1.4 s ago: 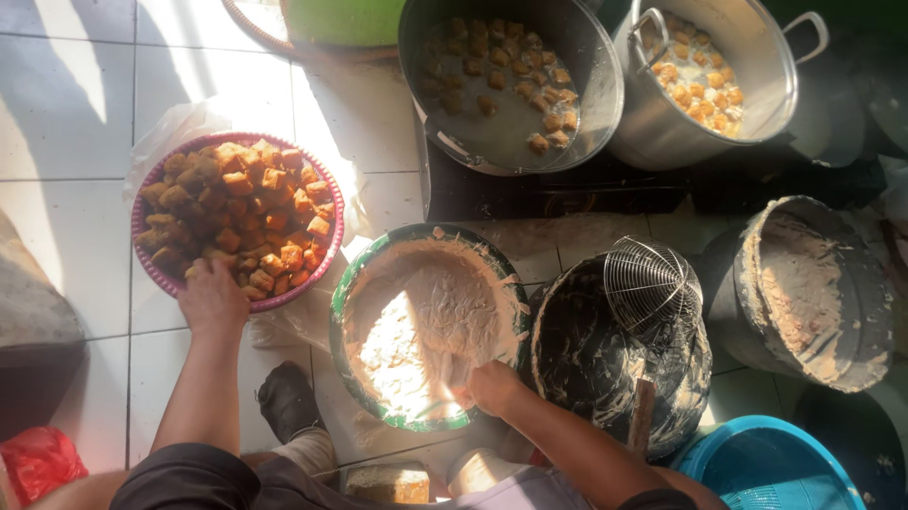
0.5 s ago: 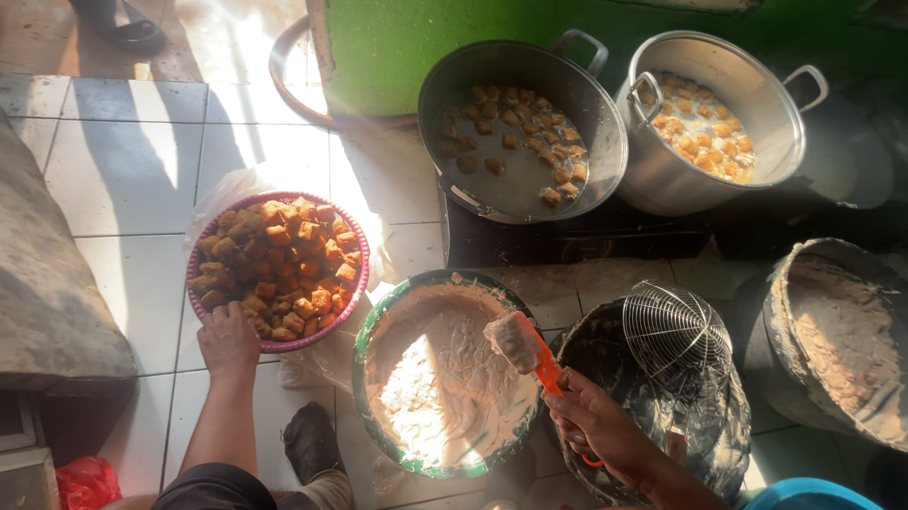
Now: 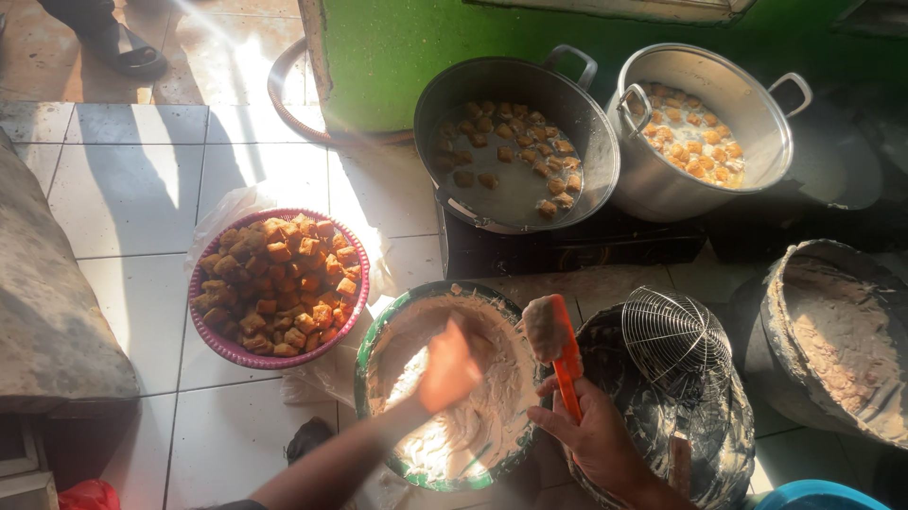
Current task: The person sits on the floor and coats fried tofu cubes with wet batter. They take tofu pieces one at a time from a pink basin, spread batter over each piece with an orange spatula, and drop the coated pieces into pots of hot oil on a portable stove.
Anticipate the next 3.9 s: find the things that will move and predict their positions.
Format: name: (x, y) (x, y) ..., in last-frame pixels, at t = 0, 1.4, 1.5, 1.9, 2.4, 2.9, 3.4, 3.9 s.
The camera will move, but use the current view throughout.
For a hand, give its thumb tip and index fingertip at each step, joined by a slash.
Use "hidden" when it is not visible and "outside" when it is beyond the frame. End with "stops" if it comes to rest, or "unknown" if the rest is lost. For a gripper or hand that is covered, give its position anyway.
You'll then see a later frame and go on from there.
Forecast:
orange spatula: (559, 351) (592, 349) (598, 349) (600, 336) (561, 333) (581, 338) (543, 356) (595, 317)
fried tofu cube: hidden (544, 401) (550, 409) (534, 384) (529, 333) (528, 327) (483, 301) (471, 336)
left hand: (485, 336)/(476, 320) (557, 410)/(542, 374) (569, 418)/(553, 393) (553, 384)/(555, 386) (535, 337)/(533, 315) (523, 349)/(527, 300) (468, 310)/(467, 278) (486, 336)/(478, 326)
right hand: (535, 409)/(539, 393) (573, 405)/(568, 400) (577, 406)/(573, 399) (581, 391)/(576, 382) (577, 373)/(556, 367) (600, 366)/(601, 339) (576, 379)/(572, 352) (602, 354)/(577, 347)

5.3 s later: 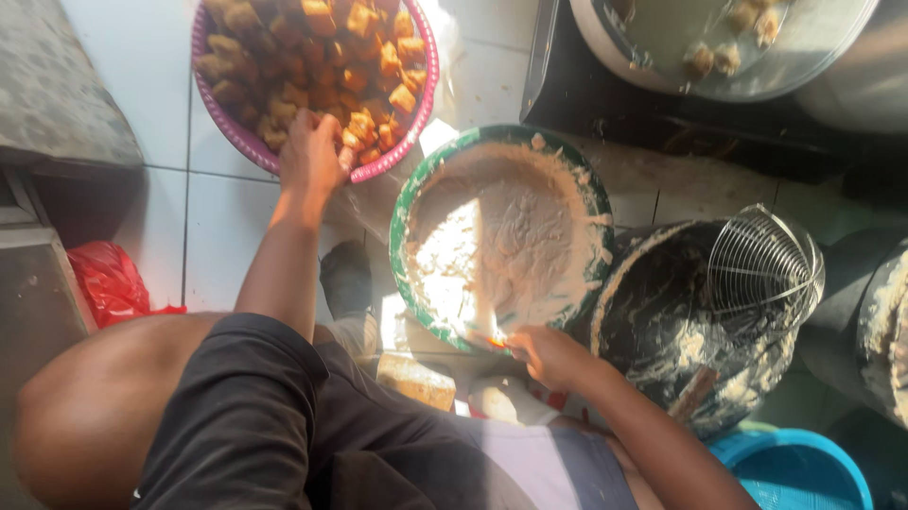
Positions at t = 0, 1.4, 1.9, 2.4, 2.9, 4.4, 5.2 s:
orange spatula: (487, 337) (678, 296) (712, 285) (709, 279) (671, 294) (824, 296) (684, 288)
fried tofu cube: hidden (565, 191) (650, 319) (644, 323) (624, 242) hidden hidden
left hand: (356, 144)/(342, 131) (560, 217)/(564, 197) (663, 337)/(647, 304) (632, 309)/(643, 301) (616, 246)/(615, 245) (686, 68)/(692, 7) (355, 108)/(327, 76)
right hand: (500, 350)/(490, 343) (646, 340)/(639, 337) (650, 335)/(662, 315) (660, 331)/(657, 313) (681, 327)/(635, 323) (827, 346)/(761, 331) (676, 333)/(637, 331)

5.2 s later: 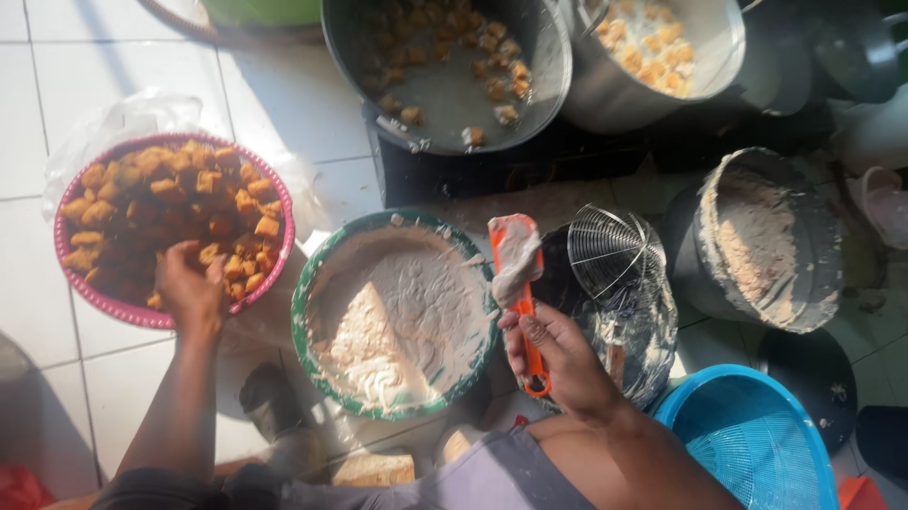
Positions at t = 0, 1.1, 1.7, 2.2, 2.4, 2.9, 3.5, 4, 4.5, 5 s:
orange spatula: (519, 280) (550, 300) (557, 292) (599, 278) (604, 268) (477, 323) (408, 395) (503, 317) (522, 265) (520, 259)
fried tofu cube: hidden (498, 297) (510, 298) (423, 277) (434, 154) hidden hidden hidden hidden hidden
fried tofu cube: hidden hidden hidden hidden hidden hidden hidden (185, 278) (439, 255) (500, 301)
left hand: (228, 242)/(194, 226) (487, 304)/(486, 303) (496, 346)/(491, 267) (435, 266)/(438, 267) (457, 156)/(431, 136) (244, 238)/(236, 213) (247, 288)/(220, 277) (213, 286)/(208, 281) (415, 286)/(424, 257) (490, 318)/(491, 296)
right hand: (527, 316)/(504, 327) (560, 327)/(532, 341) (564, 320)/(556, 315) (606, 311)/(598, 305) (614, 309)/(599, 304) (508, 344)/(508, 349) (431, 397)/(420, 397) (527, 343)/(510, 344) (509, 307)/(513, 307) (500, 322)/(510, 308)

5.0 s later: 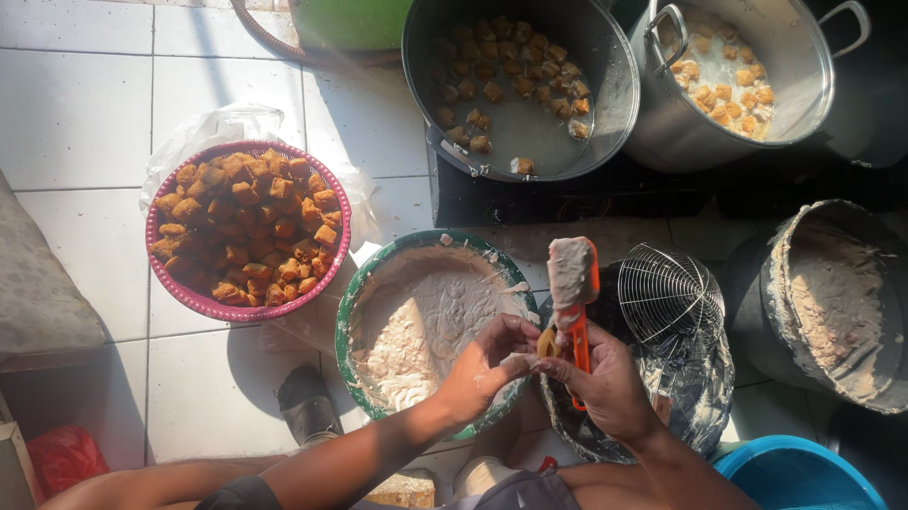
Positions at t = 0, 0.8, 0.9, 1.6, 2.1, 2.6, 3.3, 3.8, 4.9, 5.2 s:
orange spatula: (573, 300) (580, 294) (582, 296) (556, 315) (561, 309) (589, 300) (467, 380) (428, 405) (559, 285) (555, 284)
fried tofu cube: (548, 344) (550, 347) (541, 338) (509, 312) (442, 267) (485, 92) hidden hidden hidden hidden
fried tofu cube: hidden hidden hidden hidden hidden hidden hidden hidden (525, 335) (503, 298)
left hand: (535, 360)/(537, 336) (533, 350)/(552, 338) (530, 342)/(546, 340) (493, 318)/(515, 283) (456, 285)/(460, 270) (461, 138)/(424, 131) (274, 284)/(257, 269) (263, 269)/(250, 262) (514, 333)/(528, 318) (481, 300)/(482, 301)
right hand: (545, 366)/(557, 351) (566, 343)/(552, 334) (554, 340)/(551, 338) (577, 341)/(572, 329) (592, 343)/(605, 323) (609, 340)/(587, 333) (486, 379)/(485, 372) (451, 415)/(445, 424) (549, 321)/(535, 327) (563, 315)/(538, 329)

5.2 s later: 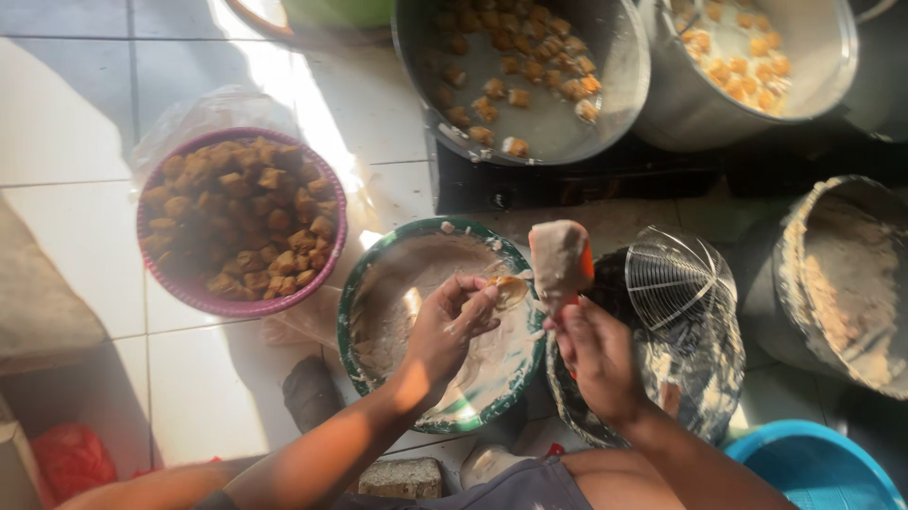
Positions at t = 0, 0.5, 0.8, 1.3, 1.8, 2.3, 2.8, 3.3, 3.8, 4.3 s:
orange spatula: (563, 278) (543, 291) (564, 292) (547, 298) (620, 263) (592, 289) (453, 372) (457, 416) (552, 376) (567, 346)
fried tofu cube: (508, 290) (525, 307) (522, 287) (488, 275) (473, 231) hidden hidden hidden (539, 142) (539, 142)
left hand: (486, 296)/(487, 296) (510, 318)/(508, 262) (511, 318)/(514, 273) (481, 300)/(485, 265) (487, 242)/(474, 223) (342, 236)/(333, 205) (291, 289)/(271, 289) (297, 289)/(273, 276) (242, 282)/(219, 268) (263, 253)/(255, 240)
right hand: (572, 310)/(546, 324) (561, 324)/(545, 319) (577, 316)/(585, 307) (567, 328)/(556, 329) (633, 301)/(610, 312) (614, 319)/(585, 336) (480, 374)/(472, 373) (490, 422)/(484, 422) (580, 403)/(569, 399) (584, 377)/(572, 375)

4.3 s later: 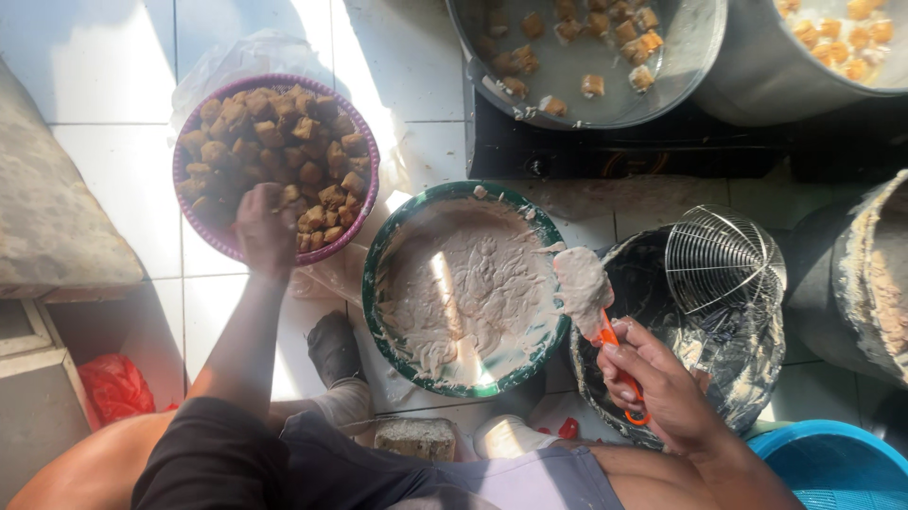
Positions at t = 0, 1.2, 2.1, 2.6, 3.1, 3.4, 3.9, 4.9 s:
orange spatula: (596, 315) (628, 287) (603, 286) (609, 289) (653, 270) (597, 277) (481, 323) (592, 271)
fried tofu cube: hidden (585, 337) (564, 310) (500, 234) (535, 50) hidden hidden hidden
left hand: (293, 198)/(285, 184) (563, 335)/(582, 323) (553, 337)/(573, 266) (507, 262)/(509, 243) (544, 50)/outside (379, 137)/(357, 96) (296, 223)/(274, 200) (530, 296)/(549, 295)
right hand: (611, 348)/(598, 345) (606, 346)/(588, 323) (619, 328)/(601, 313) (636, 323)/(650, 310) (664, 319)/(643, 309) (619, 320)/(597, 329) (498, 333)/(496, 327) (565, 333)/(574, 313)

